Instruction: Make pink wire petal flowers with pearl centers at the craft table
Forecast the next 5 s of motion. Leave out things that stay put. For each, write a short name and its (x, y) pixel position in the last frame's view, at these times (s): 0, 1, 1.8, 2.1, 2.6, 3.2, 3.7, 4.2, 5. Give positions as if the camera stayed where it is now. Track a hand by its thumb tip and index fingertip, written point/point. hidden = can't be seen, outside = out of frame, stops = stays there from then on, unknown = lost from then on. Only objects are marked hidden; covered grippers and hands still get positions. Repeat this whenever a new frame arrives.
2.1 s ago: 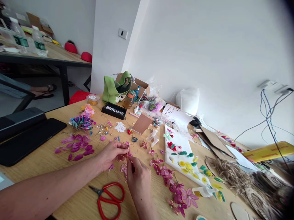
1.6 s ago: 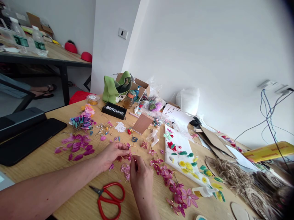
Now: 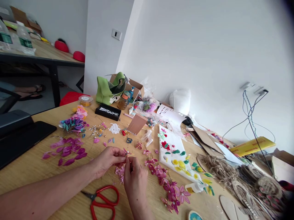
red-handled scissors: (101, 200) (101, 200) (101, 200) (101, 200) (97, 199) (100, 205) (124, 174) stops
pink wire flower with pearl center: (125, 154) (121, 152) (119, 150) (119, 150) (115, 146) (116, 144) (116, 144) (118, 145) (119, 147)
left hand: (130, 159)/(128, 160) (127, 150)/(124, 151) (126, 148)/(122, 148) (125, 148)/(121, 148) (122, 143)/(118, 143) (122, 141)/(119, 142) (124, 142)/(120, 144) (125, 145)/(120, 146) (126, 148)/(122, 147)
right hand: (130, 160)/(126, 164) (129, 159)/(125, 160) (125, 161)/(121, 167) (124, 161)/(120, 167) (99, 208)/(104, 199) outside/(105, 208) (120, 167)/(123, 175) (119, 165)/(121, 177) (120, 163)/(120, 179)

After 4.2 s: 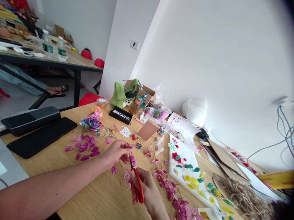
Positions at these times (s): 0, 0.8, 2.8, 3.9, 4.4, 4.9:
red-handled scissors: (136, 180) (137, 181) hidden (116, 204) stops
pink wire flower with pearl center: (129, 149) (130, 151) (137, 157) (139, 166) (139, 173) (139, 170)
magenta petals strung on wire: (133, 161) (133, 162) (135, 150) (138, 157) stops
left hand: (137, 150)/(131, 150) (137, 153)/(132, 152) (138, 159)/(134, 160) (140, 167)/(139, 174) (140, 174)/(139, 182) (141, 169)/(137, 179)

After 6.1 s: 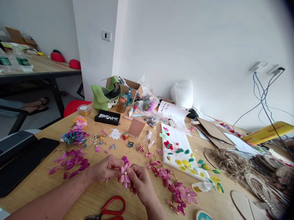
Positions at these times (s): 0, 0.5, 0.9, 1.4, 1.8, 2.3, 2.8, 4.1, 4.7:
pink wire flower with pearl center: (125, 174) (126, 170) (125, 170) (128, 168) (129, 166) (128, 167) (128, 167) (189, 208) (189, 207)
left hand: (125, 175)/(127, 183) (126, 171)/(127, 179) (125, 171)/(126, 180) (126, 167)/(128, 178) (127, 168)/(130, 172) (127, 169)/(128, 175) (128, 168)/(129, 171) (126, 165)/(131, 160) (126, 166)/(132, 161)
right hand: (127, 166)/(126, 179) (131, 162)/(128, 178) (127, 167)/(125, 179) (131, 163)/(131, 176) (132, 162)/(131, 174) (137, 160)/(129, 173) (132, 163)/(133, 172) (198, 211)/(195, 217) (196, 206)/(191, 208)

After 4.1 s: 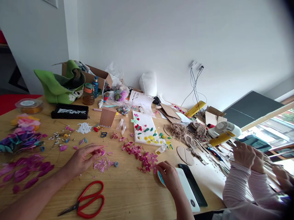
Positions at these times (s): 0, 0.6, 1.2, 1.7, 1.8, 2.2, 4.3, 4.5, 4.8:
left hand: (100, 153)/(105, 147) (99, 154)/(106, 148) (100, 154)/(106, 149) (100, 153)/(104, 147) (98, 151)/(102, 142) (92, 146)/(90, 130) outside outside outside
right hand: (158, 165)/(156, 169) (157, 163)/(154, 165) (167, 163)/(166, 163) (162, 169)/(161, 165) (161, 166)/(161, 161) (160, 178)/(168, 172) unknown

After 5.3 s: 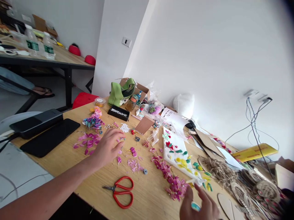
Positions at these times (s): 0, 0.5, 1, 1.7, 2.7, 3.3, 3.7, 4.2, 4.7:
magenta petals strung on wire: (133, 152) (133, 152) (134, 152) (135, 152) (142, 156) (141, 154) (140, 156) (142, 156) (142, 158)
left hand: (123, 140)/(125, 138) (132, 151)/(133, 154) (131, 151)/(131, 154) (133, 149)/(132, 152) (139, 151)/(138, 154) (139, 150)/(138, 154) (139, 152)/(140, 155) (138, 153)/(139, 155) (139, 157)/(140, 159)
right hand: (188, 186)/(195, 183) (155, 157)/(154, 152) (141, 172)/(142, 162) (147, 173)/(149, 171) (145, 158)/(144, 163) (146, 159)/(147, 164) (143, 162)/(143, 159) (145, 158)/(143, 156) (143, 157)/(141, 162)

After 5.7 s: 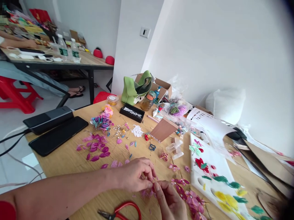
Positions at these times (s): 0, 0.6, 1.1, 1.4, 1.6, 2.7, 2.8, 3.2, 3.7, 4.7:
magenta petals strung on wire: (155, 183) (154, 182) (155, 183) (156, 183) (156, 184) (155, 184) (155, 183) (159, 187) (158, 189) (157, 189)
left hand: (152, 186)/(151, 186) (153, 187)/(150, 186) (154, 186)/(149, 184) (155, 181)/(152, 181) (153, 179)/(152, 180) (155, 179)/(151, 181) (154, 180)/(150, 183) (157, 167)/(155, 175) (157, 181)/(153, 183) (155, 182)/(152, 185)

